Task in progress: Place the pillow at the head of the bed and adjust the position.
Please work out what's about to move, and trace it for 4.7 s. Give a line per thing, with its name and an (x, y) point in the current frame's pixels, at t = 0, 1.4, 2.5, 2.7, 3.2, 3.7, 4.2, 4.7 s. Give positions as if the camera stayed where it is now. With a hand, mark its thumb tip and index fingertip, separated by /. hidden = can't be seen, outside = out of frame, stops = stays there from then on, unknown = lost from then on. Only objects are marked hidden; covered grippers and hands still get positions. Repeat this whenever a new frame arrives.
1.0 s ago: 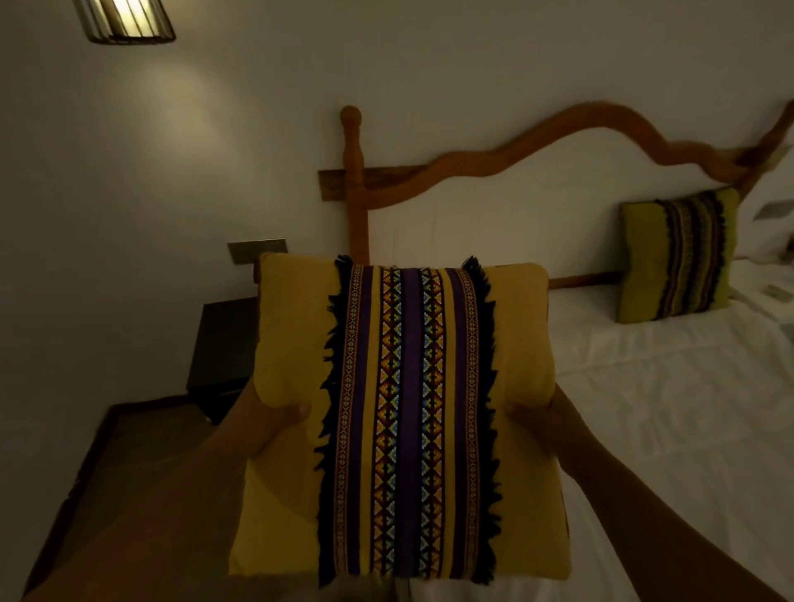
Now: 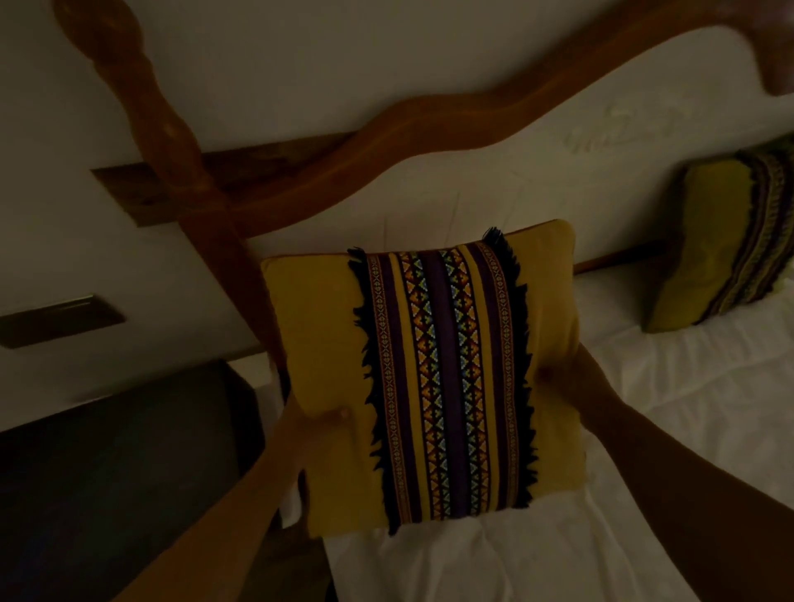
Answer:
yellow pillow with purple patterned stripe: (434, 382) (488, 302) (483, 310) stops
left hand: (349, 411)/(320, 377) (428, 331)/(399, 310) (493, 430)/(484, 402) (574, 587)/(542, 501) outside outside (468, 500)/(449, 463) (419, 353)/(400, 323)
right hand: (535, 372)/(538, 349) (553, 293)/(560, 286) (684, 466)/(692, 408) outside outside outside (682, 558)/(682, 498) (565, 355)/(578, 340)

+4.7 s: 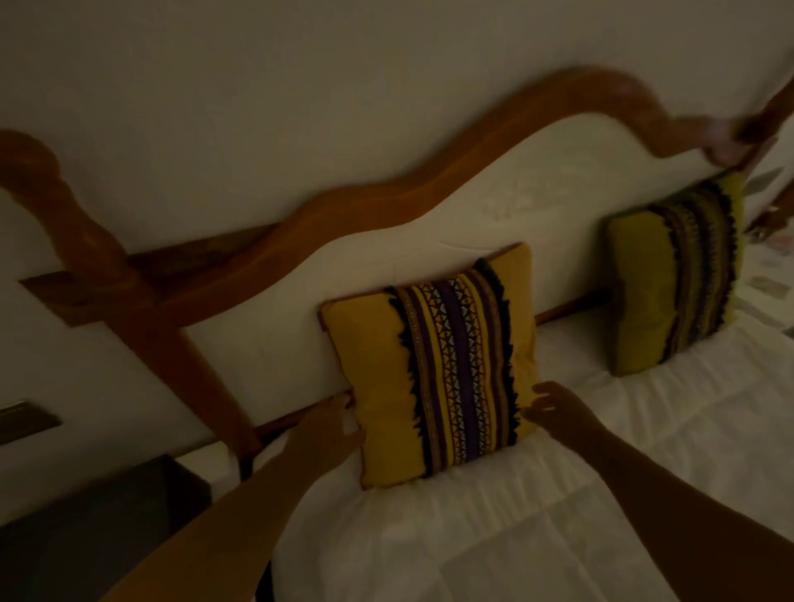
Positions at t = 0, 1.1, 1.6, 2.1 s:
yellow pillow with purple patterned stripe: (440, 370) (411, 369) (351, 406) (349, 407)
left hand: (367, 426)/(349, 395) (351, 415)/(335, 397) (291, 450)/(275, 437) (295, 460)/(271, 457)
right hand: (518, 413)/(532, 395) (494, 359)/(497, 349) (428, 391)/(443, 377) (445, 428)/(459, 397)

